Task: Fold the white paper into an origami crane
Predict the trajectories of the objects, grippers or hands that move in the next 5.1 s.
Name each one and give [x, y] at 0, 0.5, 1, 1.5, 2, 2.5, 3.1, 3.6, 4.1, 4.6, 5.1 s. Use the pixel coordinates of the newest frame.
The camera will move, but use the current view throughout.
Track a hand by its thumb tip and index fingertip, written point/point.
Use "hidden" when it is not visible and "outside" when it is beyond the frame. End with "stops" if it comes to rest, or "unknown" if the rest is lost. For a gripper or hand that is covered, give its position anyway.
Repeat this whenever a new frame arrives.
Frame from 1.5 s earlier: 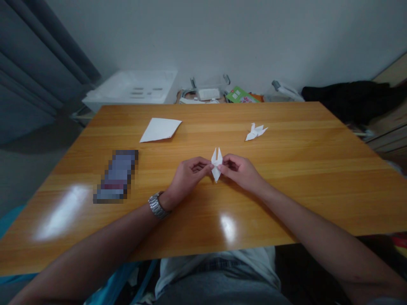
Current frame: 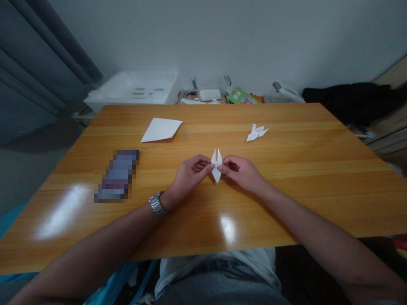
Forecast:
partly folded white paper crane: [217, 166] [215, 169] [218, 171] [221, 169] [219, 169] [219, 167] [217, 166] [216, 165] [219, 167] [223, 173] [224, 176]
left hand: [216, 167]/[212, 165] [212, 162]/[209, 161] [214, 166]/[213, 166] [209, 159]/[211, 164] [213, 164]/[210, 168] [210, 161]/[210, 165] [215, 166]/[213, 166] [214, 164]/[210, 163] [213, 164]/[209, 165] [212, 166]/[211, 161] [215, 169]/[211, 165]
right hand: [219, 168]/[221, 171] [221, 163]/[220, 171] [220, 171]/[215, 171] [220, 166]/[223, 169] [219, 167]/[223, 169] [220, 166]/[223, 167] [223, 160]/[225, 166] [220, 167]/[220, 163] [216, 173]/[219, 164] stops

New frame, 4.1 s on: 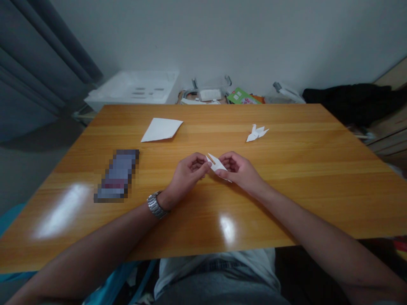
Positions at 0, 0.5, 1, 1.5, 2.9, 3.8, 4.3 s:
partly folded white paper crane: [219, 168] [223, 174] [224, 176] [225, 176] stops
right hand: [216, 173]/[219, 164] [218, 172]/[216, 172] [217, 172]/[215, 173] [217, 172]/[218, 174] [218, 168]/[217, 167] stops

